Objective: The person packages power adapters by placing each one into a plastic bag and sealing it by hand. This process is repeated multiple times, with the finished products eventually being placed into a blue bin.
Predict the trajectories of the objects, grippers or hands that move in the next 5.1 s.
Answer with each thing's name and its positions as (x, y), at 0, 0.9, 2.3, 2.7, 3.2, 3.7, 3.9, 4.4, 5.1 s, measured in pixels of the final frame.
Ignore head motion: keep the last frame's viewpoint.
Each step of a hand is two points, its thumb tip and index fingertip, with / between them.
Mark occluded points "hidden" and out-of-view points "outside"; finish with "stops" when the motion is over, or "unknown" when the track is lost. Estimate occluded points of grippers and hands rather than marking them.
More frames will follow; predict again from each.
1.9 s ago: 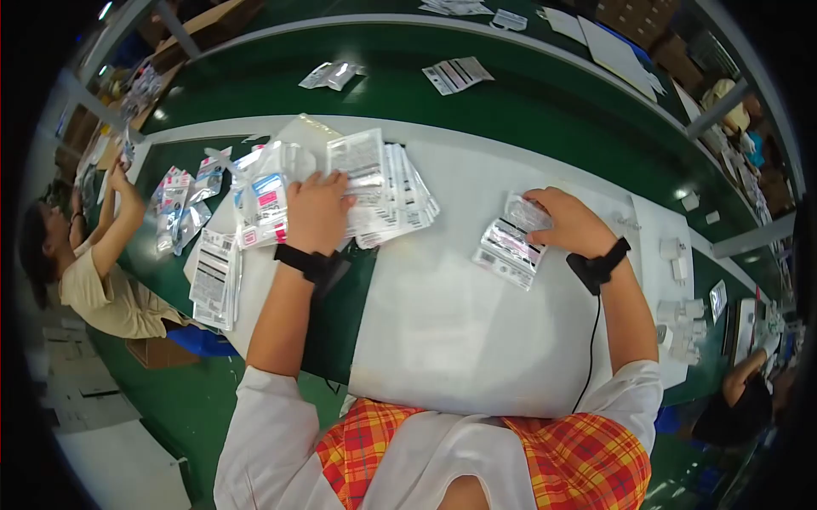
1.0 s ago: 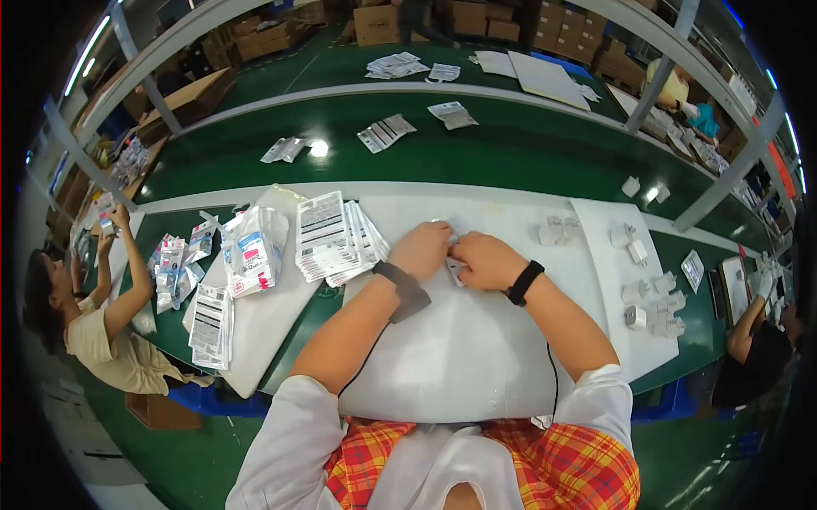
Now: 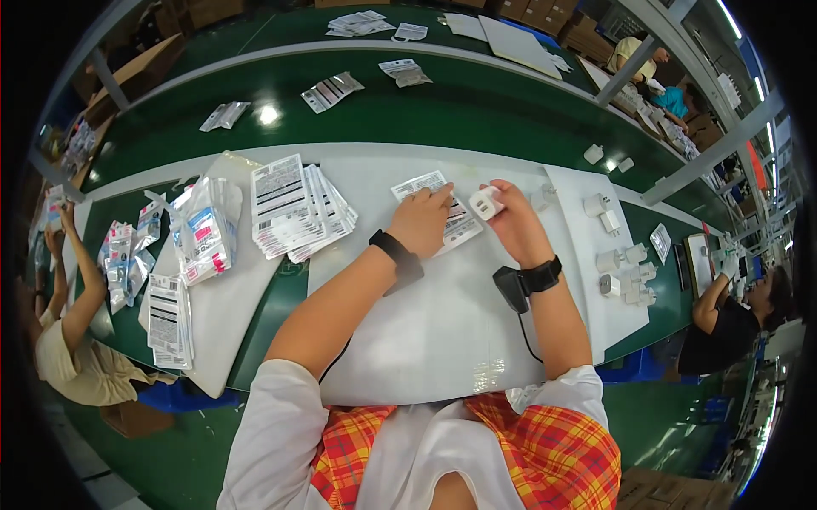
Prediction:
printed plastic bag: (438, 212) (436, 208) (440, 207) (445, 210) (448, 210) (443, 207) (437, 206) (390, 111) (390, 111)
printed plastic bag: (278, 191) (278, 191) (278, 191) (278, 191) (278, 191) (278, 191) (283, 193) (415, 204) (423, 216)
left hand: (435, 225)/(445, 203) (433, 207)/(445, 186) (419, 235)/(437, 222) (421, 235)/(436, 223) (429, 235)/(433, 220) (419, 251)/(427, 222) (296, 200)/(294, 174) (408, 209)/(410, 206) (409, 243)/(419, 211)
right hand: (495, 199)/(493, 179) (477, 220)/(467, 198) (445, 247)/(437, 244) (461, 258)/(460, 254) (564, 411)/(568, 409) (473, 218)/(478, 187) (465, 198)/(464, 177) (444, 161)/(438, 145) (467, 310)/(442, 284)

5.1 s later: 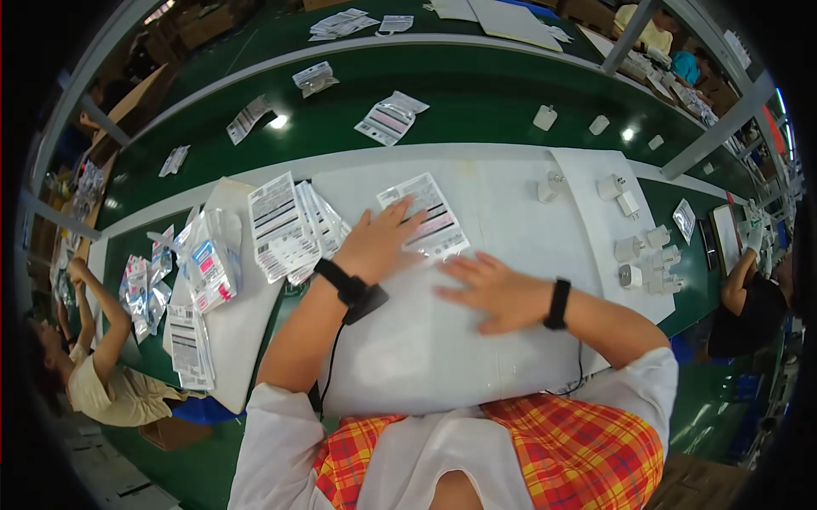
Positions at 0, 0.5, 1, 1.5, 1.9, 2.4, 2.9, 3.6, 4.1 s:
printed plastic bag: (423, 219) (426, 221) (428, 223) (432, 225) (422, 217) (414, 202) (445, 195) (458, 212) (461, 224)
white power adapter: (545, 117) (538, 120) (456, 182) (439, 220) (438, 221) (436, 227) hidden hidden hidden
left hand: (411, 249)/(417, 214) (423, 241)/(424, 214) (424, 244)/(422, 226) (436, 236)/(449, 217) (435, 229)/(444, 205) (440, 231)/(439, 193) (419, 208)/(432, 185) (430, 220)/(441, 211) (434, 253)/(455, 240)
right hand: (475, 315)/(446, 290) (534, 125)/(535, 110) (486, 181)/(473, 172) (462, 238)/(461, 201) (456, 241)/(460, 207) (443, 238)/(453, 205) (467, 195)/(469, 174) (492, 213)/(485, 208) (455, 265)/(447, 261)

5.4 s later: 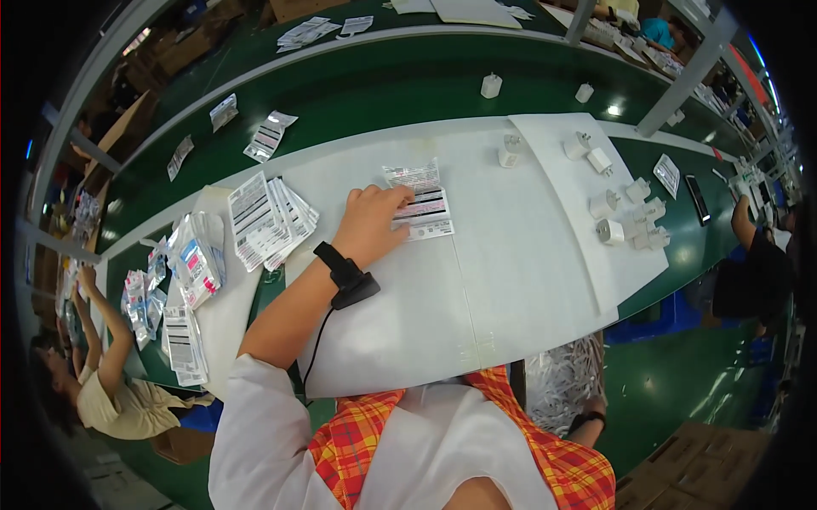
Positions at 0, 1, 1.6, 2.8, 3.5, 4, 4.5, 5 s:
printed plastic bag: (419, 200) (346, 82) (298, 84) stops
printed plastic bag: (251, 208) (258, 209) (379, 195) (382, 197) (373, 186) (370, 190) (375, 181) (401, 197)
white power adapter: (490, 85) (490, 85) (490, 85) (393, 92) (376, 199) (371, 205) (366, 212) hidden
left hand: (403, 228)/(410, 212) (262, 219)/(257, 211) (365, 193)/(375, 185) (384, 210)/(393, 186) (395, 211)/(396, 182) (348, 190)/(361, 164) (359, 176)/(371, 179) (376, 218)/(390, 210)
right hand: (600, 391)/(608, 383) (380, 88)/(384, 61) (391, 207)/(380, 196) (403, 109)/(410, 89) (398, 225)/(399, 190) (393, 183)/(375, 170) (385, 181)/(387, 189) (447, 199)/(432, 195)

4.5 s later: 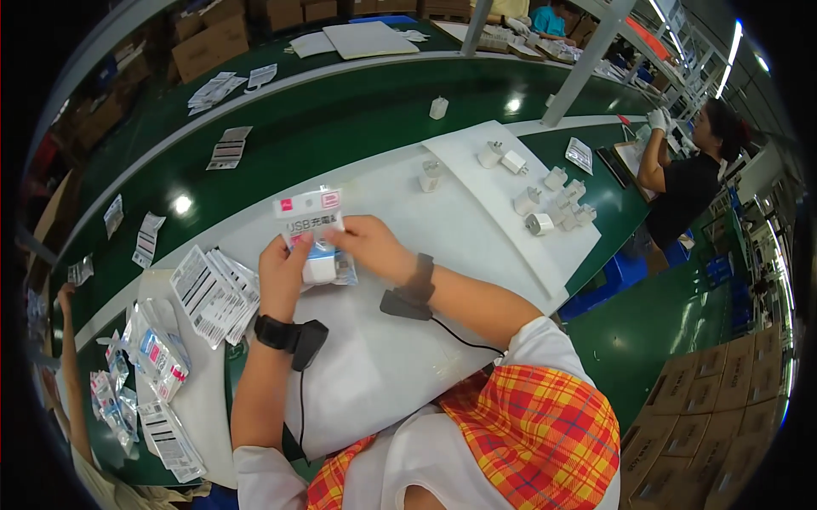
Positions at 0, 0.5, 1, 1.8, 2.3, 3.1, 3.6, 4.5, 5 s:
printed plastic bag: (315, 235) (338, 246) (327, 242) (347, 239) (329, 239) (240, 182) stops
printed plastic bag: (200, 283) (200, 283) (200, 283) (200, 283) (200, 283) (325, 236) (330, 240) (337, 247) (326, 244)
white power adapter: (438, 108) (438, 108) (438, 108) (438, 108) (438, 108) (438, 108) (438, 108) (325, 143) (337, 250)
left hand: (298, 232)/(309, 233) (321, 270)/(332, 259) (331, 274)/(340, 258) (341, 273)/(336, 254) (272, 282)/(258, 256) (328, 253)/(330, 237) (318, 261)/(320, 235) (333, 255)/(337, 230) (330, 250)/(334, 224)
right hand: (324, 233)/(327, 239) (384, 235)/(370, 235) (353, 279)/(350, 281) (584, 333)/(599, 331) (354, 224)/(331, 195) (340, 249)/(323, 237) (378, 298)/(341, 278) (324, 133)/(330, 124) (355, 259)/(344, 222)

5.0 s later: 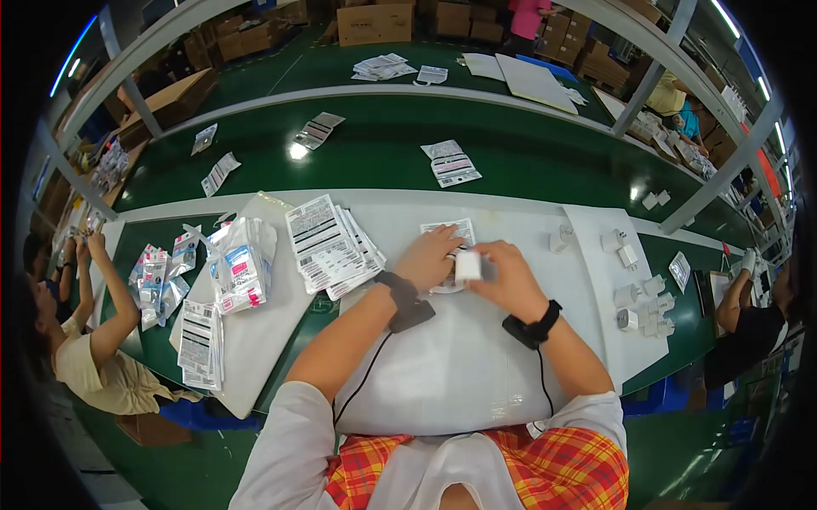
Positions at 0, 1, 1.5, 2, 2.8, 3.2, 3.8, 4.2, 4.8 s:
printed plastic bag: (448, 254) (467, 224) (473, 230) (467, 256) (469, 263) (468, 261) (471, 253) (492, 149) (451, 135)
printed plastic bag: (314, 228) (314, 228) (314, 228) (314, 228) (314, 228) (314, 228) (314, 228) (326, 223) (440, 255)
left hand: (451, 261)/(463, 240) (445, 230)/(453, 211) (449, 224)/(454, 225) (442, 287)/(459, 275) (453, 286)/(461, 270) (443, 290)/(446, 264) (403, 256)/(400, 228) (336, 230)/(328, 216) (428, 248)/(437, 245)
right hand: (473, 279)/(478, 243) (497, 215)/(488, 212) (488, 232)/(480, 243) (466, 295)/(457, 293) (630, 422)/(633, 417) (666, 391)/(684, 385) (485, 258)/(478, 215) (498, 157)/(507, 140) (462, 282)/(453, 270)

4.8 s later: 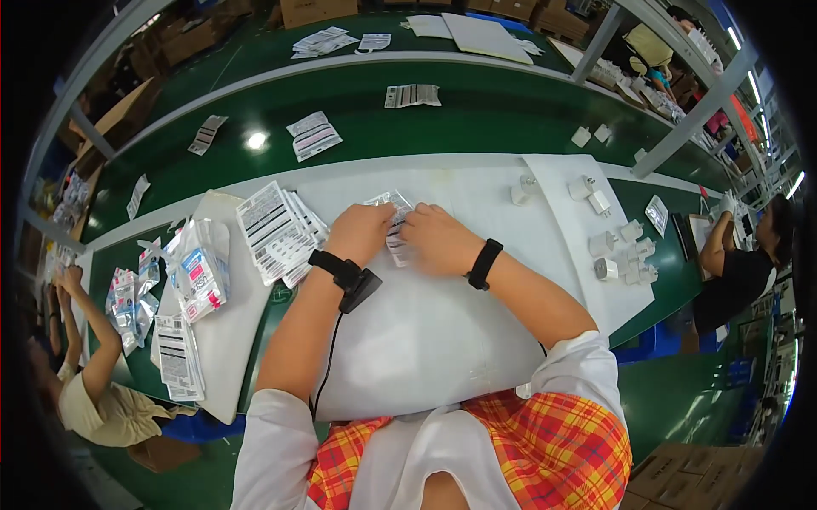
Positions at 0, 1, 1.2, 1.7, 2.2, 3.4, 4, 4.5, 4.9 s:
printed plastic bag: (392, 226) (411, 224) (406, 226) (399, 224) (406, 223) (450, 235) (452, 225) (440, 236) (448, 236)
white power adapter: (523, 190) (520, 186) (483, 171) (419, 259) hidden hidden hidden hidden hidden
thin adhesive backing strip: hidden hidden hidden hidden hidden hidden hidden (657, 307) (586, 408)
left hand: (382, 220)/(391, 215) (400, 238)/(409, 209) (400, 238)/(418, 212) (410, 235)/(417, 206) (395, 223)/(402, 189) (419, 237)/(429, 230) (436, 246)/(441, 246) (432, 271)/(433, 243) (426, 256)/(433, 239)
right hand: (421, 250)/(410, 238) (517, 196)/(519, 161) (471, 177)/(478, 144) (433, 267)/(428, 228) (442, 241)/(427, 210) (476, 234)/(466, 226) (451, 265)/(449, 263) (655, 322)/(656, 313) (582, 403)/(590, 405)

